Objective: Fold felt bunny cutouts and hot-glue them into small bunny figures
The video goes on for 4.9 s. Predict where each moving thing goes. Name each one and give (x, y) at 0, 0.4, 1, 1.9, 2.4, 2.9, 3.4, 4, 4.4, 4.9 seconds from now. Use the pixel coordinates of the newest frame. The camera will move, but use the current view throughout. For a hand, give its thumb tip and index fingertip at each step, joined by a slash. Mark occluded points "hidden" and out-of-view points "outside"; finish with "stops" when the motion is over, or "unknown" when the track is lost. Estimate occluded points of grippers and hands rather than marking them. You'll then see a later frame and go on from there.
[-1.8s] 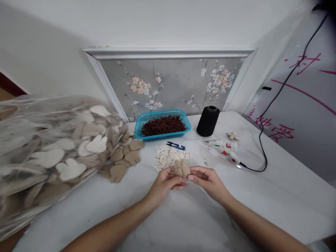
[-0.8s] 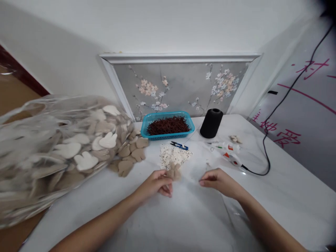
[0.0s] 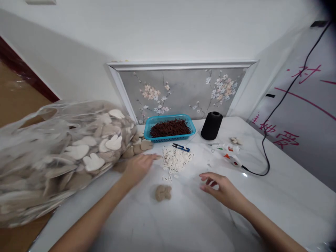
cream and tan felt bunny cutout: (175, 181) (194, 197) (213, 191) (217, 188) (198, 155) (183, 159) (183, 161) (181, 160) (182, 164) (179, 169)
white hot glue gun: (229, 154) (229, 154) (255, 156) (258, 161) stops
left hand: (151, 164)/(157, 158) (195, 213)/(196, 199) (209, 202)/(212, 193) (210, 200)/(213, 191) (187, 156)/(185, 153) (179, 163)/(176, 160) (177, 163)/(177, 161) (177, 163)/(173, 163) (179, 162)/(177, 165) (179, 160)/(181, 162)
right hand: (201, 186)/(199, 179) (234, 165)/(248, 166) (254, 162)/(260, 167) (233, 199)/(232, 185) (201, 158)/(198, 156) (189, 161)/(187, 157) (190, 161)/(187, 161) (188, 172)/(187, 170) (189, 171)/(189, 171) (192, 171)/(188, 148)

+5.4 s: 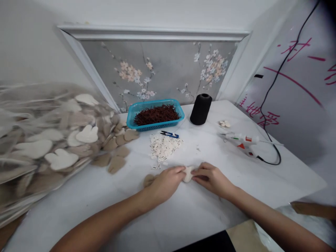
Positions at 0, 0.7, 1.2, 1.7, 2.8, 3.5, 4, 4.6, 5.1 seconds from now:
folded tan felt bunny figure: (149, 181) (149, 181) (149, 181) (149, 181) (149, 181) (149, 181) (149, 181) (173, 176) (181, 169)
cream and tan felt bunny cutout: (187, 174) (187, 170) (188, 169) (187, 164) (166, 167) (174, 184) (178, 165) (179, 161) (179, 161)
left hand: (181, 177)/(189, 177) (175, 177)/(187, 179) (189, 177)/(189, 163) (183, 166)/(182, 159) (169, 168)/(169, 160) (169, 179)/(171, 176) (148, 201)/(153, 175) (170, 186)/(171, 173) (173, 181)/(174, 175)
right hand: (195, 177)/(191, 174) (195, 173)/(191, 176) (197, 170)/(193, 173) (193, 166)/(196, 167) (177, 168)/(179, 165) (189, 179)/(185, 182) (186, 165)/(185, 167) (177, 181)/(175, 173) (183, 174)/(185, 175)

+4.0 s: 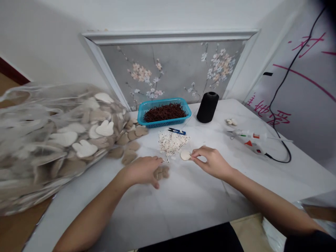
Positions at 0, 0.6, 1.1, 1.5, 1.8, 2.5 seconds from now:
folded tan felt bunny figure: (162, 172) (181, 166) (188, 160) stops
left hand: (158, 187)/(161, 167) (178, 174)/(179, 163) (182, 169)/(182, 164) (182, 169)/(183, 167) (183, 169)/(184, 166) (184, 166)/(186, 166)
right hand: (193, 157)/(192, 159) (185, 170)/(183, 164) (190, 164)/(192, 166) (191, 164)/(194, 169) (191, 164)/(193, 164) (190, 166)/(192, 160)

